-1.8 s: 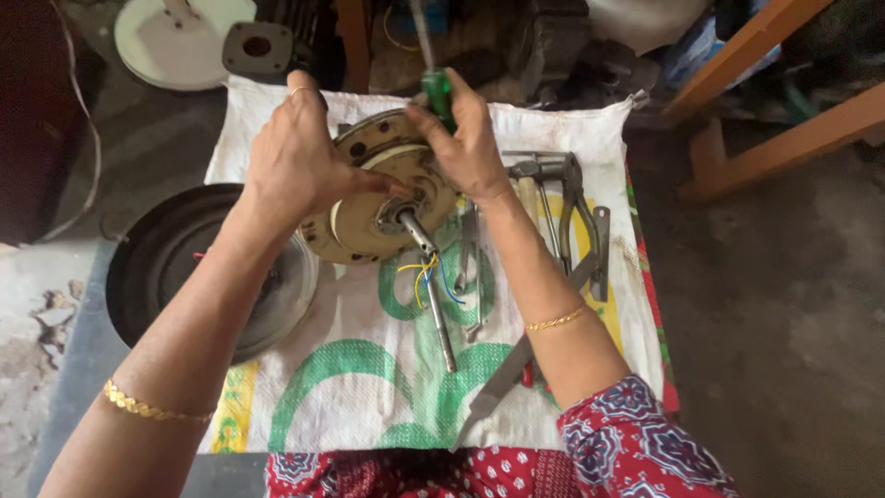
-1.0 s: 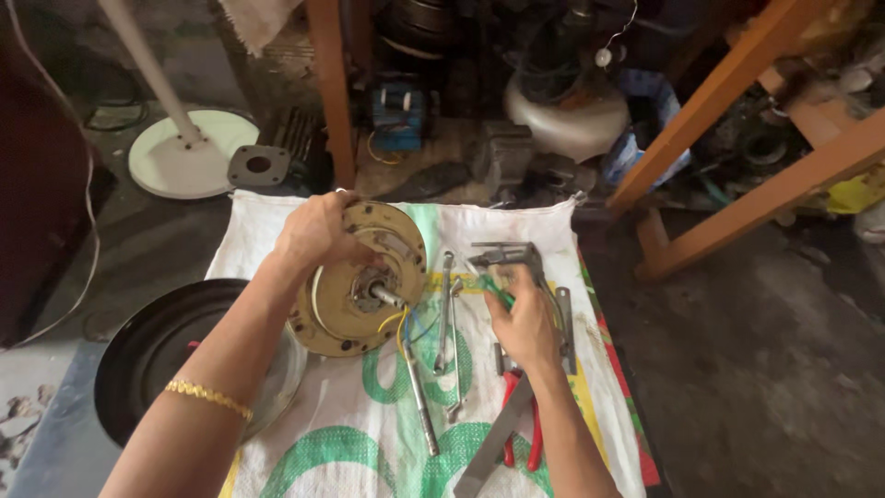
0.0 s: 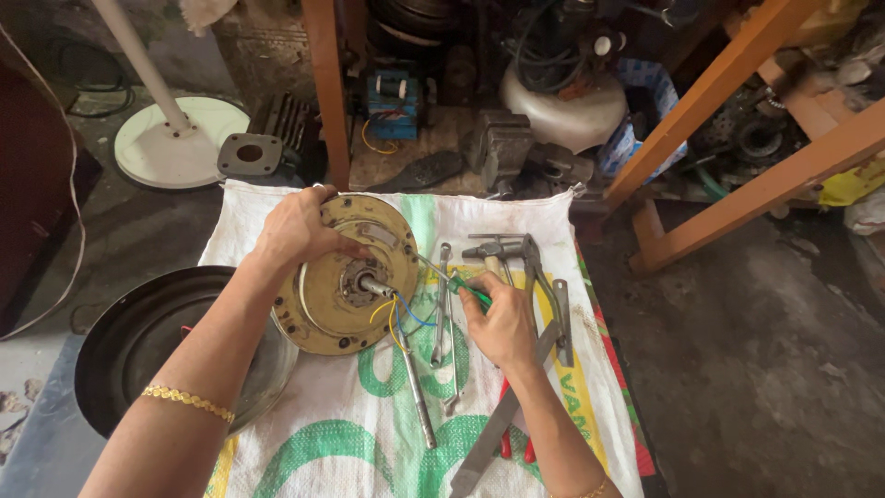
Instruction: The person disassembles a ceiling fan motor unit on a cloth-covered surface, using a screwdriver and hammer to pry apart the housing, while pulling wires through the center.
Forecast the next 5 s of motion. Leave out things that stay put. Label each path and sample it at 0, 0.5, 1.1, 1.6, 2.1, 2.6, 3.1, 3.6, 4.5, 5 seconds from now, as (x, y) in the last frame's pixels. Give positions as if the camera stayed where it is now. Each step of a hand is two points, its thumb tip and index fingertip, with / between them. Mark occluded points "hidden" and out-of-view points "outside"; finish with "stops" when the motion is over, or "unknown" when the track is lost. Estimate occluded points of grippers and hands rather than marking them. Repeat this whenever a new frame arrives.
round fan motor with shaft and wires: (346, 274) (345, 273) (335, 272) (330, 266) (336, 268) (336, 269) (337, 289) (328, 283) (383, 288) (394, 286)
green-handled screwdriver: (459, 284) (452, 268) (436, 248) (414, 234) (408, 236) (405, 235) (462, 261) (485, 274) stops
left hand: (363, 256)/(334, 200) (360, 258)/(337, 197) (352, 262)/(329, 210) (346, 250)/(330, 206) (348, 251)/(330, 209) (348, 250)/(331, 208) (331, 259)/(305, 236) (319, 250)/(300, 239) (344, 235)/(347, 209) (306, 223)/(338, 192)
right hand: (462, 289)/(467, 284) (460, 274)/(461, 260) (474, 265)/(452, 256) (457, 259)/(448, 247) (444, 253)/(439, 248) (438, 253)/(432, 245) (471, 273)/(478, 263) (335, 260)/(332, 245) (433, 186)/(387, 175) (436, 228)/(407, 199)

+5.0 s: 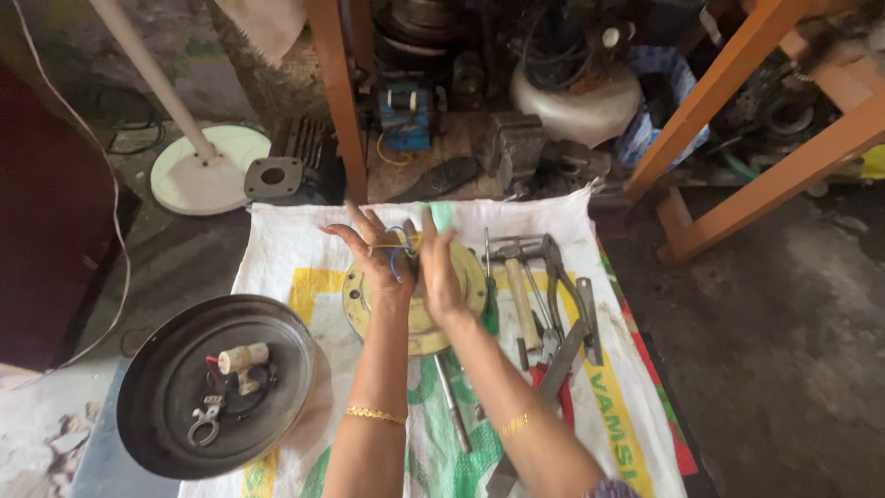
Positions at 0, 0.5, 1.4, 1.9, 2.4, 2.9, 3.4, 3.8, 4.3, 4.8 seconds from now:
round fan motor with shaft and wires: (413, 290) (413, 285) (413, 285) (408, 289) (419, 294) (408, 293) (413, 293) (411, 291) (425, 299) (440, 307)
left hand: (325, 237)/(354, 204) (259, 247)/(288, 200) (273, 215)/(296, 178) (353, 251)/(369, 211) (283, 218)/(304, 184) (348, 266)/(361, 216) (270, 205)/(285, 170) (362, 249)/(332, 258) (389, 280)/(364, 281) (409, 284)/(406, 301)
right hand: (448, 232)/(419, 206) (520, 224)/(489, 199) (530, 317)/(503, 268) (467, 223)/(424, 206) (515, 315)/(486, 267) (468, 227)/(424, 209) (508, 318)/(469, 282) (461, 253)/(471, 276) (477, 257)/(478, 262) (504, 263)/(496, 259)

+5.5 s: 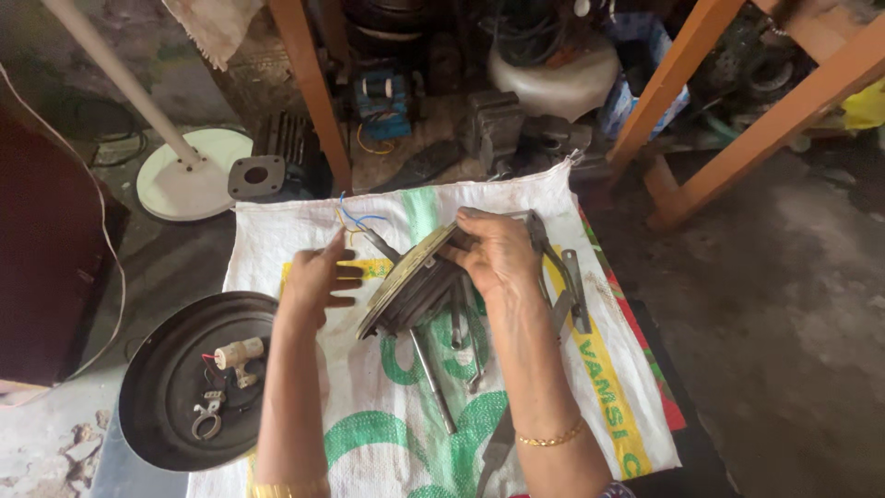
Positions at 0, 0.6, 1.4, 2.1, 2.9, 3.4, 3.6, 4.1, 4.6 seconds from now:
round fan motor with shaft and wires: (415, 282) (410, 255) (389, 250) (379, 255) (370, 262) (332, 289) stops
cream bowl-shaped fan cover with dark interior: (212, 382) (212, 382) (212, 382) (212, 382) (212, 382) (225, 388) (252, 398) (268, 400) (268, 390)
cream cylindrical capacitor: (239, 353) (239, 353) (239, 353) (239, 353) (239, 353) (239, 353) (239, 353) (286, 370) (477, 273)
left hand: (339, 234)/(353, 256) (381, 224)/(362, 223) (346, 200)/(332, 220) (331, 201)/(319, 222) (321, 288)/(267, 262) (315, 409)/(314, 402) (339, 422)/(339, 412) (368, 435)/(352, 412) (348, 437)/(348, 419)
right hand: (466, 216)/(463, 212) (487, 181)/(451, 200) (456, 181)/(447, 225) (436, 182)/(431, 223) (423, 201)/(440, 209) (399, 292)/(422, 267) (371, 306)/(383, 282) (296, 382)/(261, 365) (469, 290)/(471, 246)

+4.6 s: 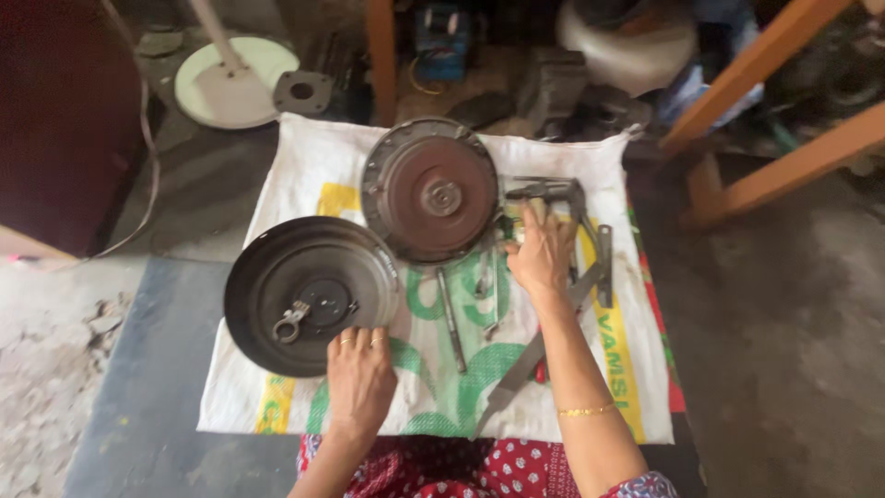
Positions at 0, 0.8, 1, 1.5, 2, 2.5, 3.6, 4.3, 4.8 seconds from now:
cream bowl-shaped fan cover with dark interior: (311, 295) (327, 311) (350, 316) (403, 316) (411, 290) (407, 273) (418, 278) (417, 326) (487, 231)
left hand: (378, 353)/(380, 337) (246, 300)/(238, 295) (270, 305)/(264, 302) (325, 300)/(320, 292) (329, 282)/(328, 276) (331, 267)/(328, 258) (346, 270)/(338, 261) (330, 293)/(334, 286) (356, 226)/(410, 229)
right hand: (512, 245)/(525, 203) (362, 332)/(361, 293) (391, 330)/(386, 308) (439, 328)/(436, 311) (517, 294)/(522, 291) (475, 276)/(475, 274) (487, 271)/(511, 255) (529, 305)/(529, 256) (582, 200)/(568, 168)

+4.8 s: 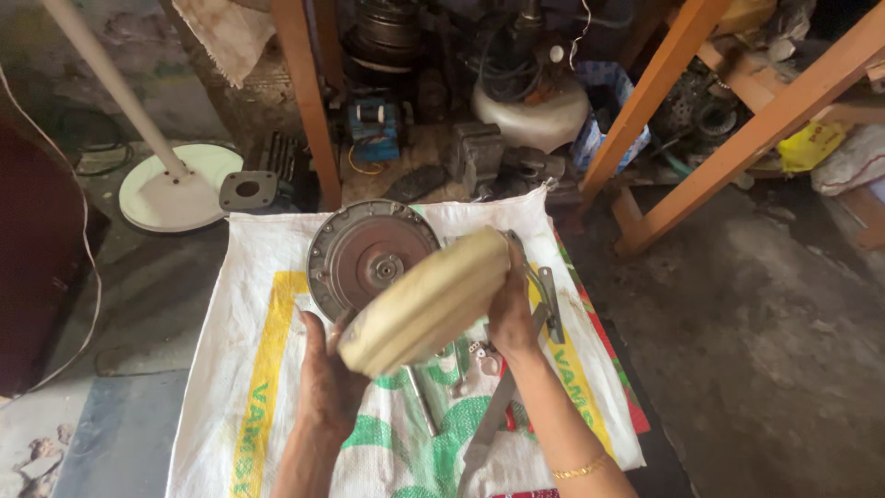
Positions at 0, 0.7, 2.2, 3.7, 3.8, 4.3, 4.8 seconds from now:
cream bowl-shaped fan cover with dark interior: (425, 303) (445, 271) (409, 277) (389, 274) (387, 280) (402, 269) (395, 271)
left hand: (300, 320)/(357, 312) (424, 331)/(398, 298) (368, 326)/(336, 304) (324, 293)/(315, 270) (321, 289)/(314, 267) (365, 253)/(330, 230) (356, 252)/(322, 229)
right hand: (503, 262)/(488, 235) (494, 214)/(449, 231) (460, 212)/(455, 233) (445, 248)/(456, 252) (446, 254)/(455, 257) (460, 257)/(457, 262) (455, 256)/(458, 266)

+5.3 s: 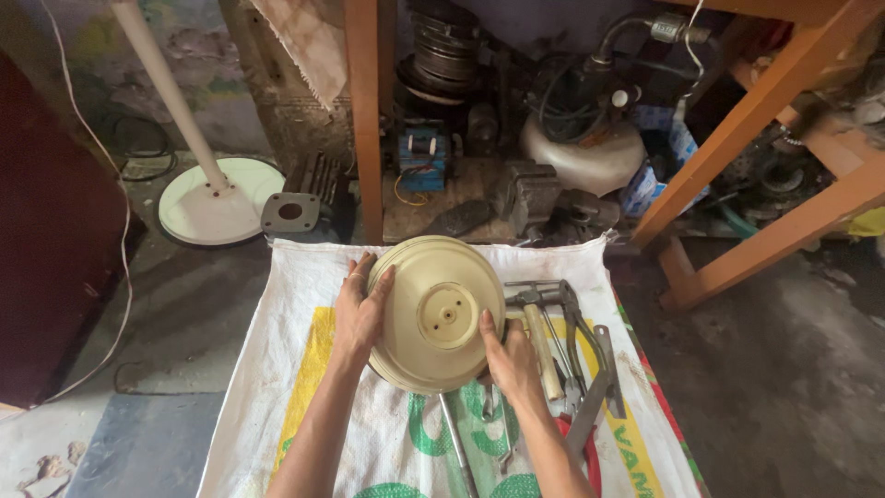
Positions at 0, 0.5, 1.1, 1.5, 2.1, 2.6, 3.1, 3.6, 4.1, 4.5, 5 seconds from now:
cream bowl-shaped fan cover with dark interior: (434, 314) (435, 313) (429, 318) (429, 315) (427, 316) (430, 313) (427, 317) (425, 304) (431, 311) (436, 312) (410, 336)
left hand: (391, 272)/(373, 256) (392, 269)/(372, 254) (389, 280)/(373, 262) (354, 313)/(353, 289) (401, 340)/(352, 293) (411, 330)/(364, 275) (406, 317)/(360, 278) (361, 324)/(370, 303) (389, 319)/(366, 286) (418, 304)/(392, 287) (421, 335)/(368, 337)
right hand: (485, 315)/(500, 332) (483, 313)/(499, 328) (487, 313)/(500, 331) (489, 275)/(477, 261) (478, 281)/(474, 257) (480, 276)/(474, 261) (481, 271)/(470, 265) (484, 263)/(468, 259) (482, 261)/(467, 255) (480, 251)/(462, 259) (411, 255)/(410, 284)

